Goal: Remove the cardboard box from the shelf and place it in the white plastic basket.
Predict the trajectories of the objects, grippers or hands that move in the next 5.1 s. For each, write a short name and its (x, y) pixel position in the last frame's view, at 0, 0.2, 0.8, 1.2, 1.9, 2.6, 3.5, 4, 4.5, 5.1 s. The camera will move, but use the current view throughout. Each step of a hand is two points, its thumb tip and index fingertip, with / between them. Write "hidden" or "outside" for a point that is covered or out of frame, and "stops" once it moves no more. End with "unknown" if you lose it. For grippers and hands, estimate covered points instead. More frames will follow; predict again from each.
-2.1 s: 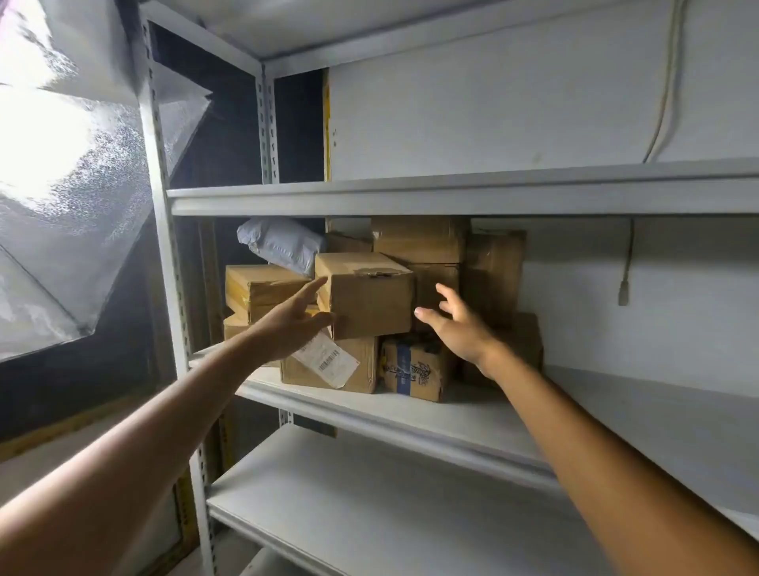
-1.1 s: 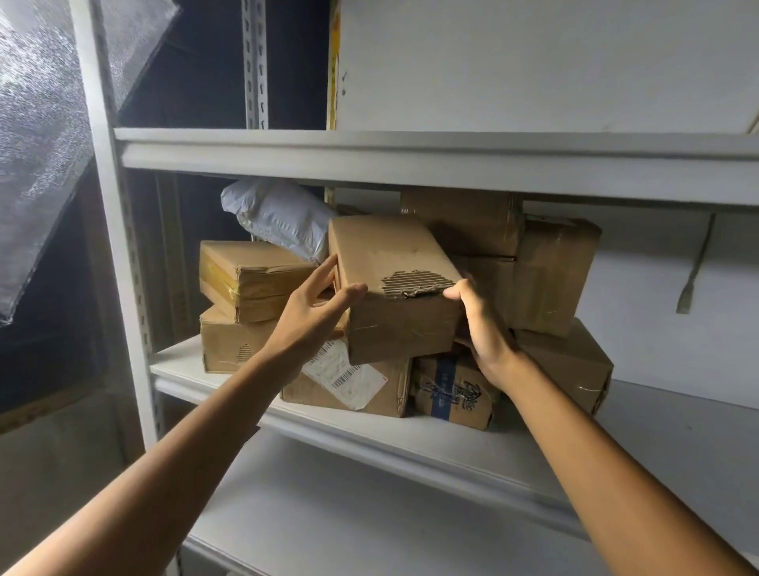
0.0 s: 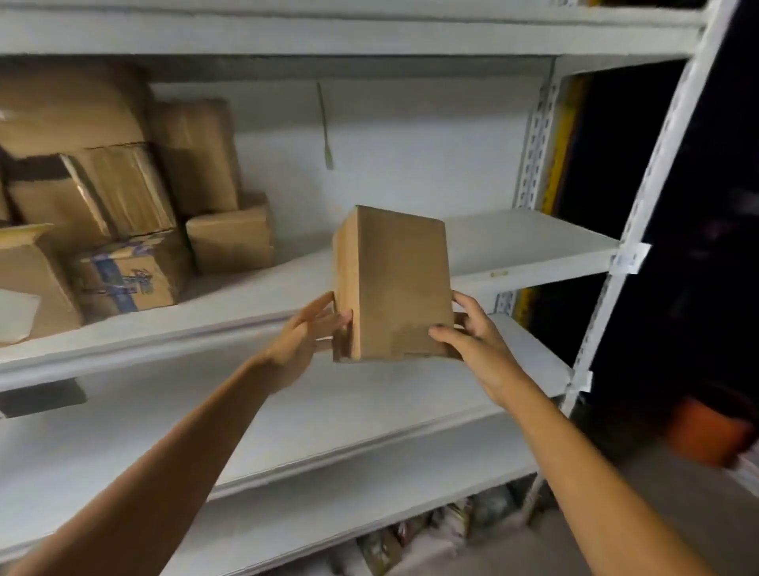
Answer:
cardboard box with torn patch: (393, 285) (487, 333) outside outside outside outside stops
left hand: (356, 319)/(359, 306) (446, 355)/(450, 323) outside outside outside outside (520, 358)/(525, 330) (202, 338)/(203, 297) outside outside
right hand: (429, 327)/(437, 290) (521, 369)/(535, 340) outside outside outside outside (597, 358)/(592, 325) (274, 298)/(277, 259) (46, 299)/(66, 261) (4, 256)/(4, 226)

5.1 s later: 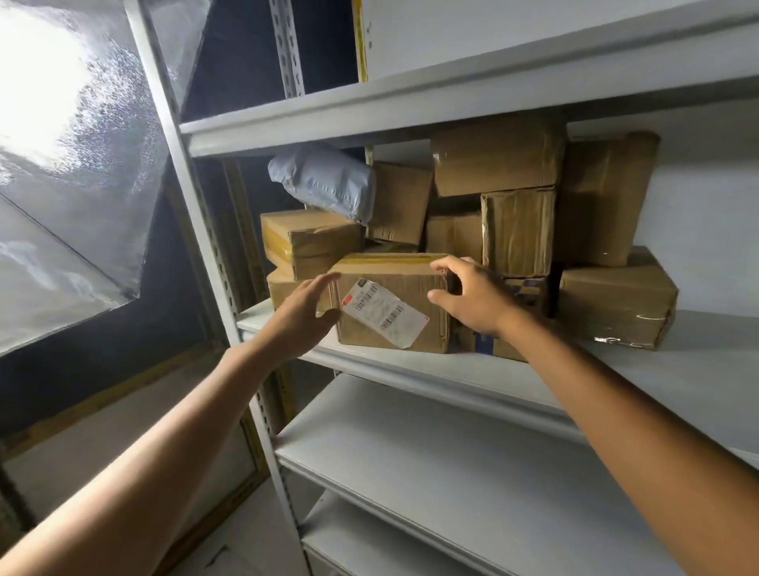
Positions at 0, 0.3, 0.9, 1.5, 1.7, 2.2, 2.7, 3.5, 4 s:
box with yellow tape and slanted label: (395, 302) (390, 302) (387, 301) (372, 312) (370, 313) (360, 314) (432, 346) hidden hidden
left hand: (338, 307)/(337, 267) (346, 280)/(346, 249) (351, 294)/(353, 258) (336, 317)/(330, 278) (332, 305)/(328, 281) (315, 294)/(326, 302) (366, 331)/(392, 313) unknown
right hand: (429, 286)/(431, 258) (413, 279)/(420, 252) (397, 292)/(413, 256) (395, 314)/(434, 263) (402, 297)/(423, 276) (401, 286)/(402, 291) (509, 339)/(500, 334) unknown

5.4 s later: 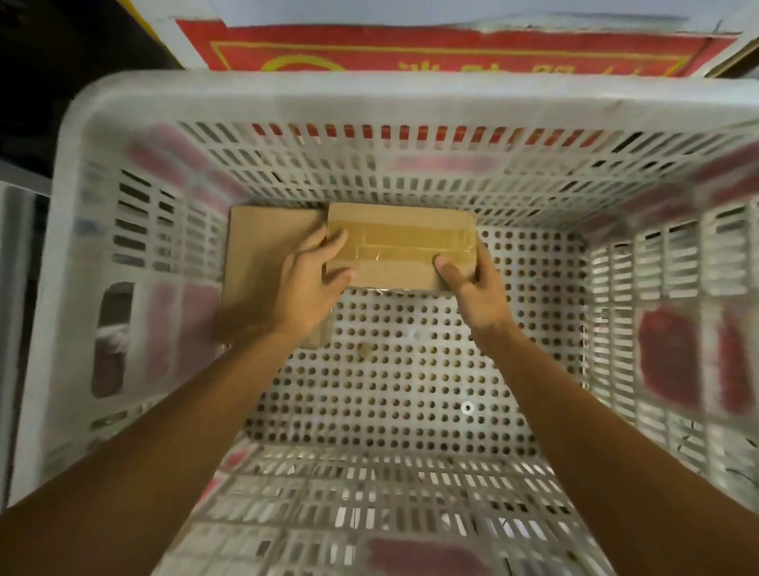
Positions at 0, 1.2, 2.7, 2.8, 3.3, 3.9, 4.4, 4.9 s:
box with yellow tape and slanted label: (402, 248) (365, 293) stops

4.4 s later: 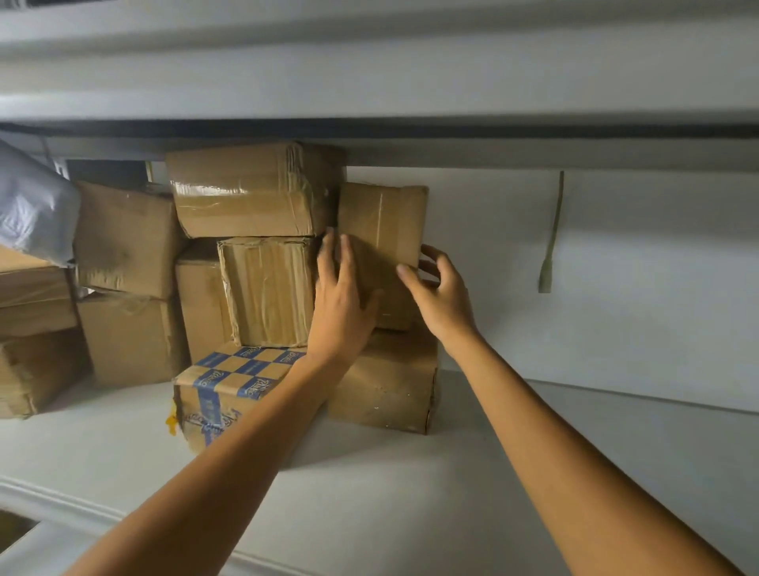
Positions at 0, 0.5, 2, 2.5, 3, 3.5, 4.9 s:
cardboard box labelled A-1: (381, 254) (424, 265) hidden hidden hidden hidden hidden
left hand: (375, 291)/(346, 232) (410, 312)/(386, 261) unknown
right hand: (402, 262)/(419, 246) (437, 284)/(446, 267) unknown

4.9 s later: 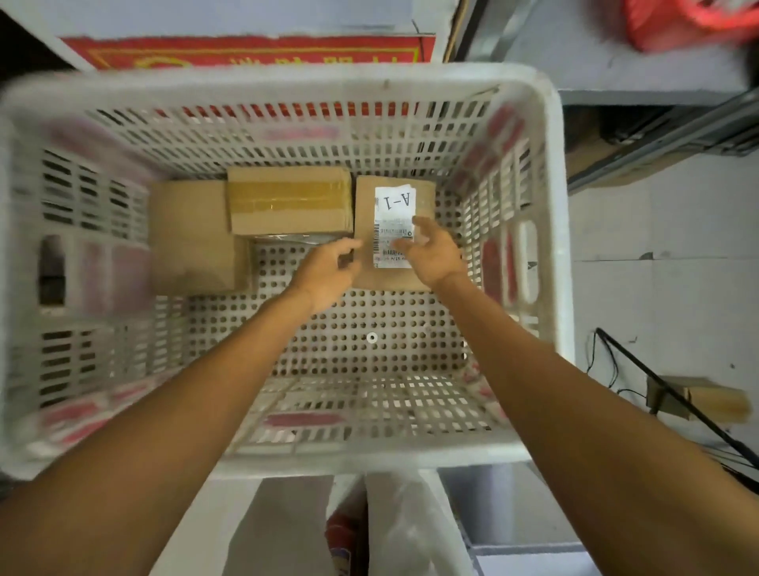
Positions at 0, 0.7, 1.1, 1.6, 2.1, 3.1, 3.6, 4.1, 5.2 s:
left hand: (356, 262)/(361, 235) outside unknown
right hand: (394, 239)/(407, 222) outside unknown

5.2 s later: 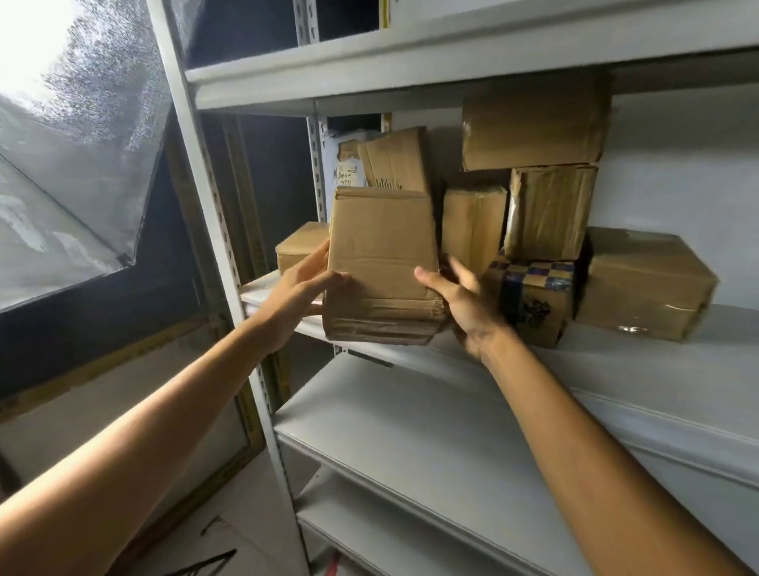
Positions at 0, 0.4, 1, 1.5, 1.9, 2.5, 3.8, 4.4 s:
creased cardboard box with yellow-taped side: (383, 266) (523, 285) hidden hidden hidden hidden hidden hidden
left hand: (359, 267)/(350, 229) (475, 299)/(470, 246) unknown
right hand: (417, 271)/(425, 261) (560, 325)/(570, 298) unknown

